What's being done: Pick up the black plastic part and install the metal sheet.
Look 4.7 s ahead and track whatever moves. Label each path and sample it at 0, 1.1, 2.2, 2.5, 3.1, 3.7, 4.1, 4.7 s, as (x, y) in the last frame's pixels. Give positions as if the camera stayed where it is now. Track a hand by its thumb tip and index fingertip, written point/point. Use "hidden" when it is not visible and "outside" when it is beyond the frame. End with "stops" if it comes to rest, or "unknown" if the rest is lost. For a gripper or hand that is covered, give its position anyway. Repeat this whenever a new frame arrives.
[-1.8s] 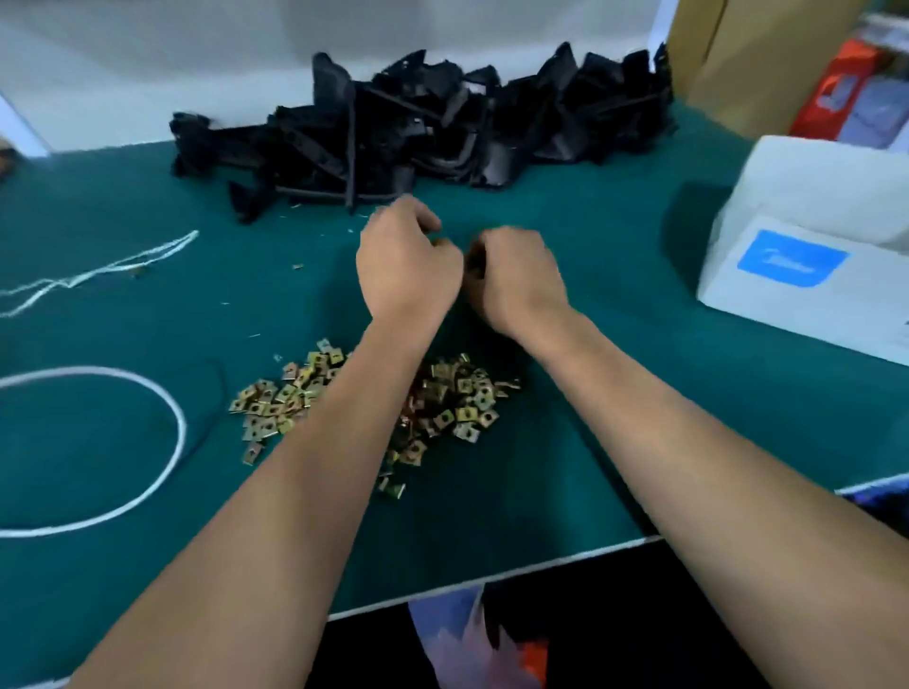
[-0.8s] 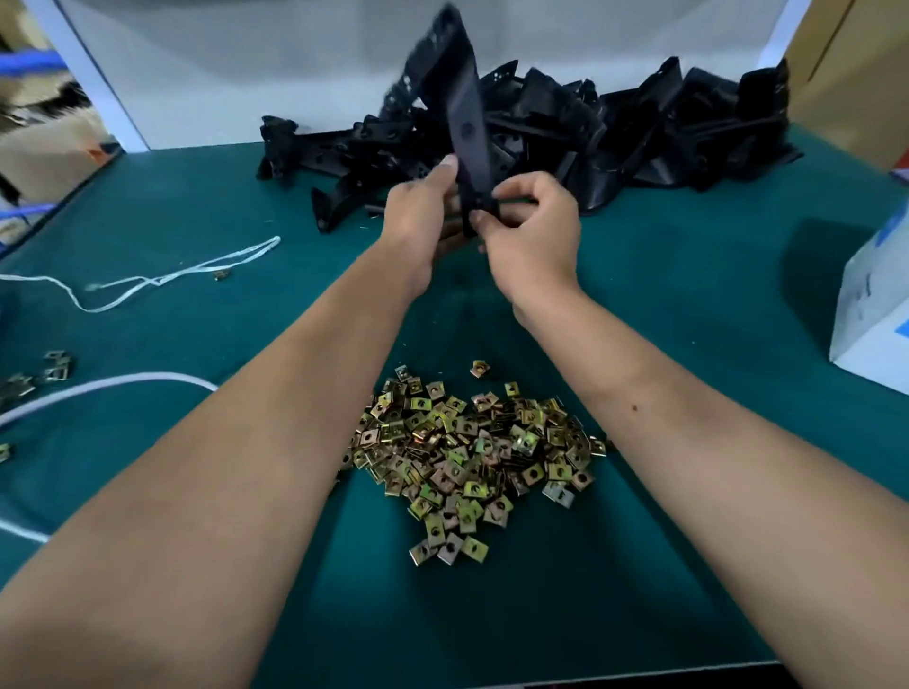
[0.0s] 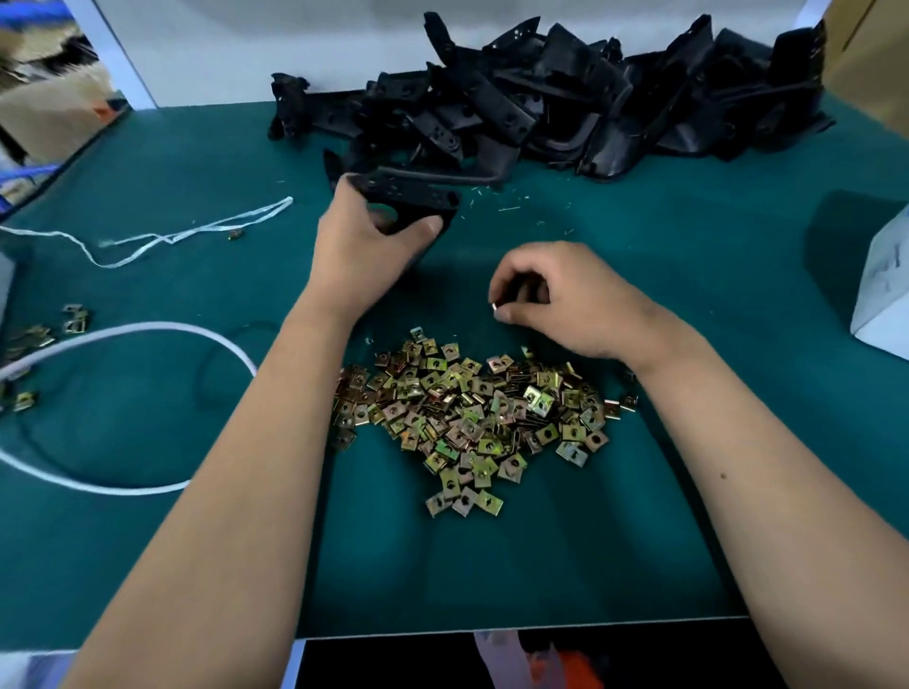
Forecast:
black angled plastic bracket: (405, 196) (463, 247) (458, 261) (455, 259) (448, 260) (452, 271) (453, 265) (444, 260)
small brass metal clip: (496, 307) (526, 267) (511, 266) (507, 263) (487, 280) (494, 289) (505, 267) (507, 263)
left hand: (439, 220)/(395, 194) (521, 284)/(465, 182) (484, 304)/(491, 259) (508, 274)/(496, 263) (485, 260)/(474, 269) (488, 293)/(479, 282) (495, 274)/(487, 265) (502, 273)/(485, 269)
right hand: (494, 316)/(492, 305) (528, 271)/(526, 253) (524, 268)/(518, 251) (520, 269)/(517, 257) (521, 264)/(520, 261) (506, 287)/(500, 277) (512, 265)/(513, 258) (516, 263)/(517, 262)

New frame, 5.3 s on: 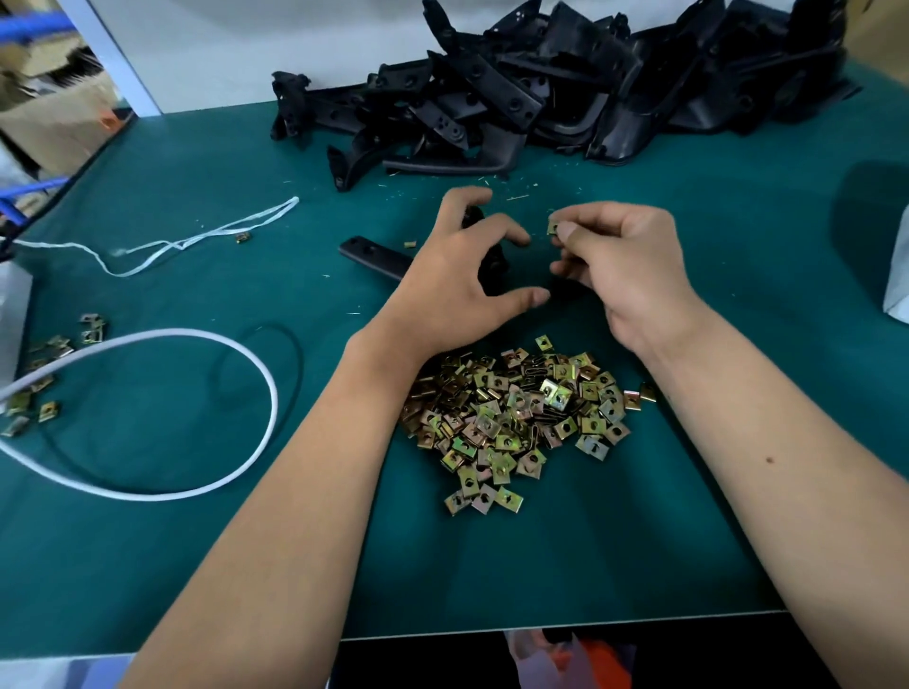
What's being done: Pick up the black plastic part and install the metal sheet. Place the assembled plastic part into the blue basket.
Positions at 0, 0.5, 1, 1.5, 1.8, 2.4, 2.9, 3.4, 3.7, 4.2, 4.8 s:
black angled plastic bracket: (480, 259) (479, 248) (478, 251) (492, 243) (497, 247) (465, 236) (481, 245) (501, 255) (514, 258) (521, 261) (595, 234)
small brass metal clip: (552, 229) (523, 244) (515, 254) (525, 252) (515, 258) (486, 239) (504, 251) (521, 264) (533, 270) (540, 277) (613, 256)
small brass metal clip: hidden hidden hidden hidden hidden hidden (532, 254) (536, 232) (535, 225) (533, 232) (610, 203)
left hand: (539, 294)/(524, 247) (526, 300)/(473, 196) (535, 304)/(479, 180) (549, 305)/(489, 167) (555, 312)/(495, 169) (526, 279)/(450, 160) (541, 297)/(477, 172) (555, 314)/(501, 181) (563, 323)/(517, 184) (567, 332)/(527, 186) (635, 317)/(600, 147)
right hand: (560, 232)/(551, 222) (528, 254)/(520, 231) (520, 253)/(509, 242) (526, 259)/(539, 230) (520, 264)/(531, 232) (531, 305)/(544, 288) (526, 250)/(544, 254) (539, 233)/(547, 222) (541, 227)/(543, 216) (542, 229)/(555, 205) (628, 185)/(638, 158)

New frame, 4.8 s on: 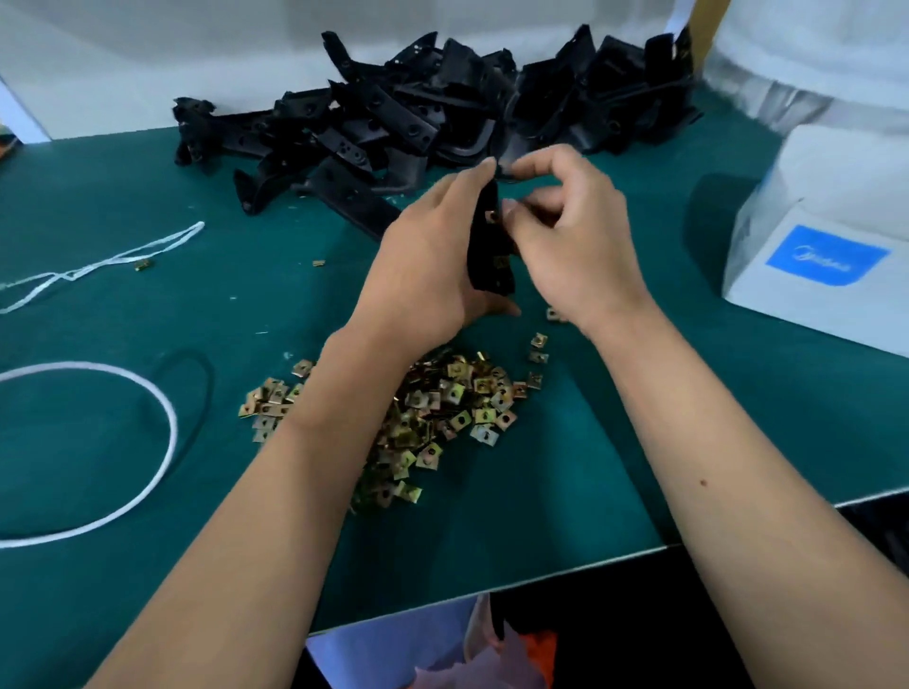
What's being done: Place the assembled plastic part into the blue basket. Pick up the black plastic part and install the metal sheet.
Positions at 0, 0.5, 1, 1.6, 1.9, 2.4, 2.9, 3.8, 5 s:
black angled plastic bracket: (483, 244) (804, 463) outside hidden hidden hidden hidden hidden hidden
black angled plastic bracket: hidden hidden hidden hidden hidden hidden (308, 133) (270, 200) (336, 233)
small brass metal clip: (560, 315) (560, 315) (560, 315) (560, 315) (560, 315) (560, 315) (560, 315) (517, 323) (430, 244)

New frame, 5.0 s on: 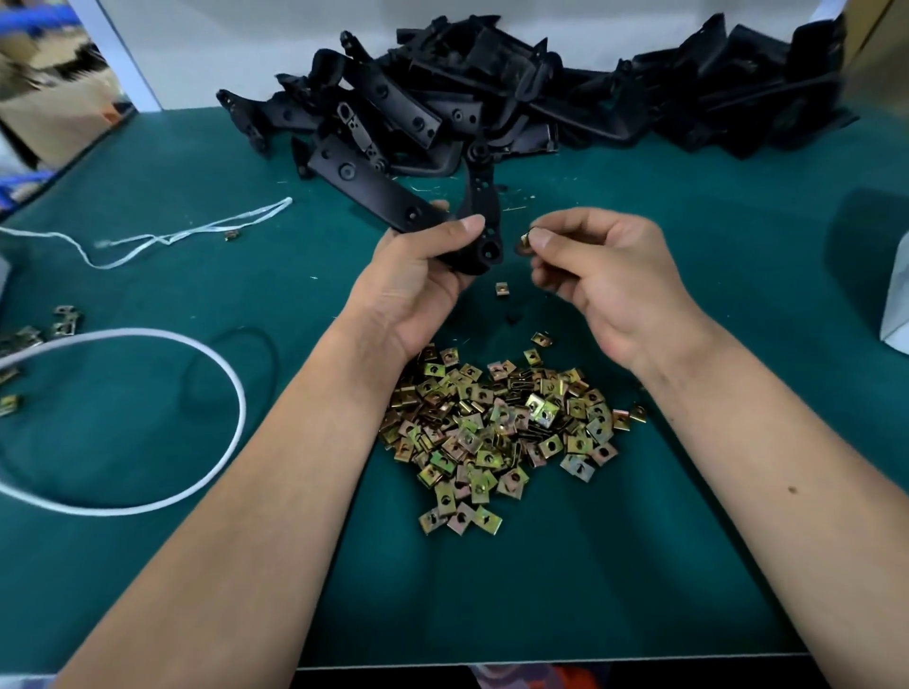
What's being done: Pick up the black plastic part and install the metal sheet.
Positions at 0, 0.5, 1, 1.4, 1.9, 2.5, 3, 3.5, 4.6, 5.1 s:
black angled plastic bracket: (426, 220) (444, 219) (438, 225) (440, 226) (443, 232) (451, 237) (410, 227) (412, 232) (437, 234) (439, 238)
small brass metal clip: (525, 241) (526, 244) (524, 245) (521, 246) (526, 240) (521, 248) (480, 239) (479, 258) (502, 269) (503, 273)
small brass metal clip: (501, 288) (501, 288) (501, 288) (501, 288) (501, 288) (503, 287) (504, 286) (529, 235) (525, 218) (524, 226)
left hand: (483, 231)/(462, 211) (503, 239)/(482, 214) (495, 242)/(474, 222) (501, 242)/(488, 217) (503, 239)/(487, 214) (516, 251)/(493, 228) (470, 219)/(454, 211) (467, 221)/(458, 217) (495, 233)/(485, 221) (498, 236)/(490, 230)
right hand: (531, 244)/(532, 234) (527, 250)/(524, 236) (531, 254)/(528, 243) (524, 258)/(525, 246) (527, 248)/(531, 237) (524, 257)/(546, 231) (496, 289)/(501, 276) (539, 223)/(523, 238) (535, 223)/(525, 229) (531, 224)/(523, 239)

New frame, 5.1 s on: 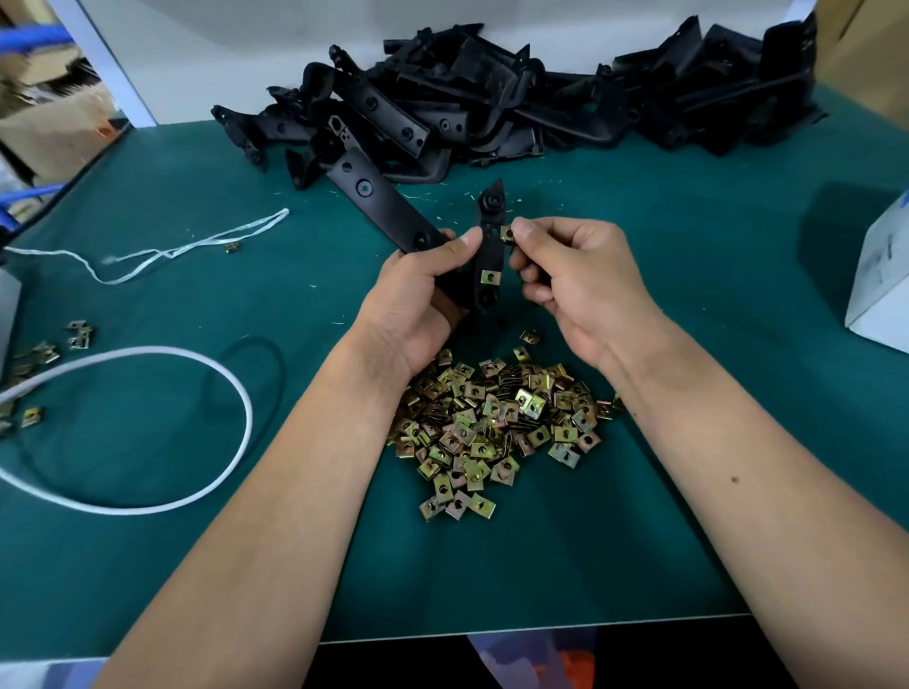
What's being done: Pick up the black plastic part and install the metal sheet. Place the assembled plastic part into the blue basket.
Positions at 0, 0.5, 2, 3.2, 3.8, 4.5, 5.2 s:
black angled plastic bracket: (429, 246) (436, 248) (425, 239) outside outside hidden hidden
small brass metal clip: (490, 277) (497, 285) (489, 248) hidden hidden hidden hidden
small brass metal clip: (507, 233) (503, 240) (482, 203) hidden hidden hidden hidden
left hand: (485, 242)/(477, 236) (494, 249)/(485, 253) (473, 226)/(476, 225) outside outside outside (377, 179)/(373, 173)
right hand: (515, 230)/(508, 244) (511, 231)/(509, 253) (494, 240)/(491, 250) outside outside outside (424, 180)/(431, 127)

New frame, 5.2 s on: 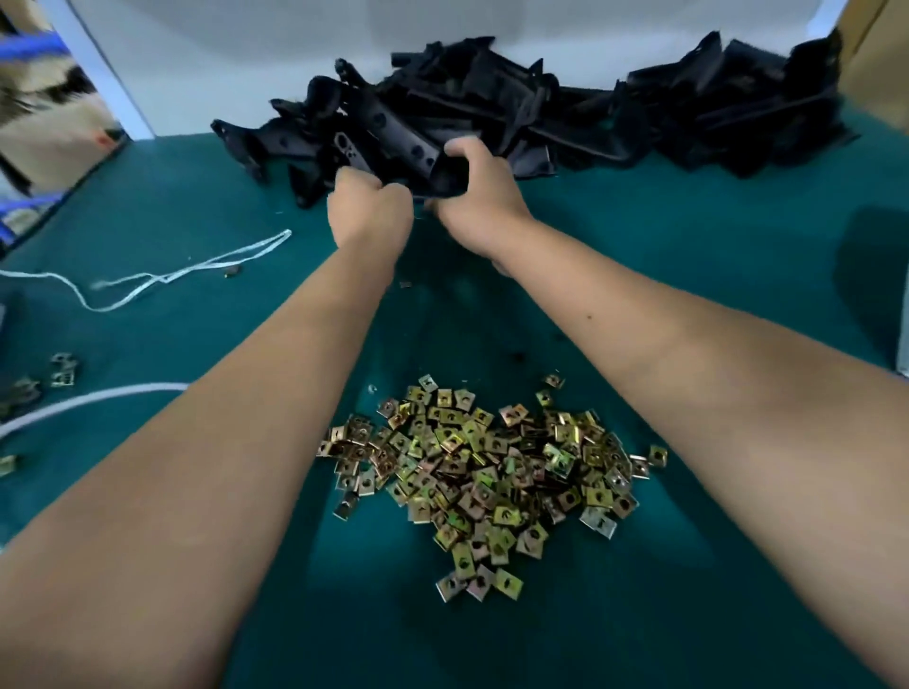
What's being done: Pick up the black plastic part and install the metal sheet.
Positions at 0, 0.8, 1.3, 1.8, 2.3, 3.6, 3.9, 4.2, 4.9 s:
black angled plastic bracket: hidden (437, 228) (422, 253) (456, 194) (477, 205) (456, 263) (464, 264) (467, 265) (457, 241)
small brass metal clip: (554, 381) (554, 381) (554, 381) (527, 313) (527, 284) (550, 270) (541, 275) (542, 278) (521, 280)
left hand: (386, 202)/(380, 194) (383, 188)/(381, 194) (344, 238)/(334, 253) (388, 220)/(379, 215) (467, 278)/(450, 240) (510, 283)/(511, 263) (516, 289)/(516, 265) (520, 290)/(521, 266) (508, 296)/(500, 260)
right hand: (435, 202)/(442, 146) (511, 197)/(534, 211) (517, 353)/(544, 344) (532, 304)/(521, 303) (537, 298)/(525, 275) (556, 273)/(552, 260) (547, 282)/(545, 271) (543, 288)/(547, 266) (536, 282)/(547, 266)

